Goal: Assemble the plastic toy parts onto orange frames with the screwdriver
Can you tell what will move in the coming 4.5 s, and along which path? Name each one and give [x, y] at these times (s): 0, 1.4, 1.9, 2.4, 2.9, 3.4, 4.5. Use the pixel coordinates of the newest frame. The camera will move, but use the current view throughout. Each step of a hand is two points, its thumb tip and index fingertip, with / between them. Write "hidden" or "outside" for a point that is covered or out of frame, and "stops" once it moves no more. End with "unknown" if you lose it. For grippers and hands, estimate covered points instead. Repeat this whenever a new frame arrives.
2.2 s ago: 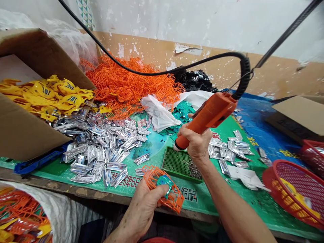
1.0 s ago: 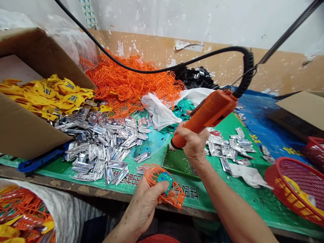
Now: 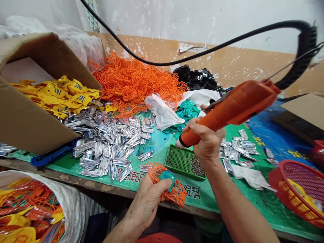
orange electric screwdriver: [229, 112] [212, 115] [251, 130] [237, 150] [241, 147] [246, 151] [257, 159]
left hand: [175, 178]/[169, 172] [174, 178]/[169, 170] [174, 179]/[168, 173] [175, 178]/[170, 171] [176, 180]/[171, 172] [176, 182]/[170, 177] [177, 183]/[171, 179]
right hand: [190, 123]/[194, 121] [184, 125]/[187, 116] [207, 140]/[218, 124] [205, 158]/[213, 123] [192, 160]/[205, 126] [191, 163]/[202, 132] [196, 168]/[209, 140]

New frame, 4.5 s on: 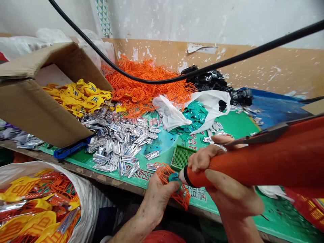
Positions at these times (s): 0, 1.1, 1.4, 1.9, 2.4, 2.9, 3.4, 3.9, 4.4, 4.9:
orange electric screwdriver: [266, 161] [281, 152] [282, 142] [235, 115] [222, 120] [216, 123] [214, 125] [252, 117] [264, 138] [258, 140]
orange plastic frame with teal piece: [173, 184] [176, 184] [176, 183] [170, 181] [171, 181] [171, 181] [170, 180] [167, 177] [166, 175] [166, 175]
left hand: [183, 182]/[177, 178] [184, 190]/[181, 176] [183, 187]/[182, 180] [174, 182]/[172, 173] [177, 184]/[175, 179] [175, 178]/[173, 171] [173, 174]/[172, 170] [170, 172]/[167, 166] stops
right hand: [203, 167]/[216, 141] [230, 168]/[235, 127] [233, 149]/[247, 126] [195, 129]/[198, 132] [188, 132]/[189, 135] [183, 136]/[187, 137] [183, 137]/[186, 136] [203, 133]/[208, 126] [212, 150]/[225, 120] [206, 152]/[219, 123]

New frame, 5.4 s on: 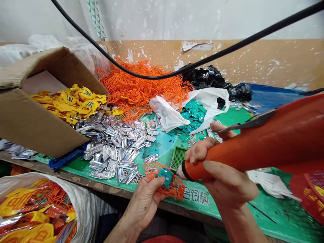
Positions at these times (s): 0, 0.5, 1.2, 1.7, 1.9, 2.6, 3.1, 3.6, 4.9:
orange electric screwdriver: hidden hidden hidden [228, 128] [223, 128] [222, 129] [246, 152] hidden hidden
left hand: [167, 176]/[167, 173] [166, 177]/[167, 174] [165, 177]/[162, 172] [167, 176]/[164, 173] [166, 177]/[164, 173] [165, 175]/[163, 171] [161, 174]/[161, 170] [165, 174]/[165, 170] [167, 176]/[165, 168]
right hand: [200, 160]/[215, 127] [200, 161]/[210, 130] [204, 147]/[210, 138] [189, 141]/[191, 142] [186, 141]/[189, 141] [186, 141]/[188, 142] [204, 161]/[219, 135] [198, 171]/[208, 132] [184, 164]/[189, 163]

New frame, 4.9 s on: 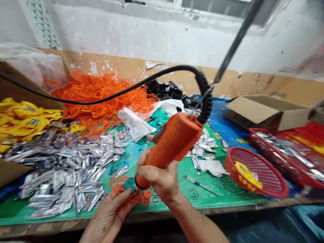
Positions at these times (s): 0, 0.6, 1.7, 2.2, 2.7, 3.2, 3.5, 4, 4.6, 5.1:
orange electric screwdriver: [170, 147] [190, 118] stops
orange plastic frame with teal piece: [131, 190] [131, 202] [132, 204] [135, 201] [131, 200] [134, 202] [136, 204] [138, 197] [142, 195] [142, 192]
small silver toy part: hidden hidden [140, 189] [140, 189] [134, 191] [134, 199] [138, 202] hidden hidden hidden
left hand: [136, 186]/[134, 179] [132, 195]/[128, 184] [135, 206]/[135, 188] [139, 211]/[143, 189] [137, 205]/[144, 188] [139, 203]/[145, 192] [142, 207]/[147, 194] [144, 218]/[151, 207] [148, 225]/[157, 207] [146, 218]/[154, 201]
right hand: [139, 168]/[145, 167] [193, 140]/[197, 138] [140, 194]/[142, 200] [142, 193]/[141, 199] [140, 206]/[132, 191] [144, 214]/[130, 202] [148, 214]/[131, 191] [145, 217]/[147, 194] [152, 222]/[158, 200] [153, 221]/[159, 200]

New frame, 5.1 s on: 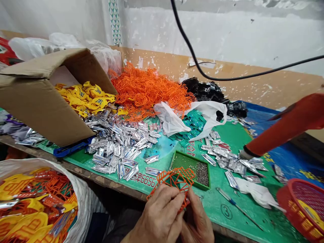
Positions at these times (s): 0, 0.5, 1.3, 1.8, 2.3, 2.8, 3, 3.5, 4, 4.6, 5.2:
orange plastic frame with teal piece: [174, 183] [172, 181] [168, 178] [177, 192] [180, 194] [181, 197] [181, 198] [184, 203] [188, 215] [192, 216] [193, 217]
small silver toy part: hidden hidden hidden hidden hidden hidden hidden [188, 225] [185, 241] outside outside
left hand: [179, 208]/[192, 196] [176, 203]/[185, 197] [170, 198]/[180, 193] [174, 207]/[184, 196] [175, 209]/[185, 198] [179, 216]/[183, 216] [179, 217]/[180, 219] [179, 225]/[182, 228] [182, 240]/outside [190, 239]/outside [191, 240]/outside
right hand: [177, 214]/[190, 197] [176, 210]/[188, 196] [180, 203]/[180, 186] [184, 207]/[178, 201] [190, 218]/[183, 210] [189, 218]/[184, 214] [185, 217]/[184, 215] [185, 221]/[187, 220] [191, 236]/[193, 235] [197, 241]/[199, 237] [197, 238]/[200, 231]

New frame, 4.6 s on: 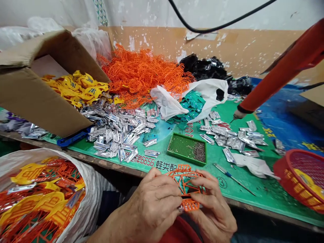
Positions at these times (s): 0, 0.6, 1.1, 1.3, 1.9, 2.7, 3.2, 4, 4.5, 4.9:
orange plastic frame with teal piece: [185, 186] [186, 187] [188, 186] [187, 186] [183, 188] [186, 186] [186, 186] [183, 176] [182, 173] [181, 176]
small silver toy part: [184, 209] [186, 208] hidden hidden hidden [191, 202] [189, 196] [187, 189] [183, 191] [177, 195]
left hand: [183, 203]/[188, 208] [183, 204]/[187, 209] [183, 207]/[182, 210] [183, 208]/[183, 212] [183, 209]/[175, 214] [177, 202]/[180, 209] [181, 198]/[184, 206] [179, 190]/[183, 190] [180, 194]/[184, 186] [176, 191]/[183, 191]
right hand: [190, 206]/[192, 202] [190, 203]/[192, 198] [188, 202]/[182, 203] [186, 206]/[182, 208] [183, 206]/[180, 210] [192, 203]/[197, 210] [190, 197]/[196, 195] [195, 188]/[192, 186] [193, 191]/[190, 186] [192, 194]/[190, 191]

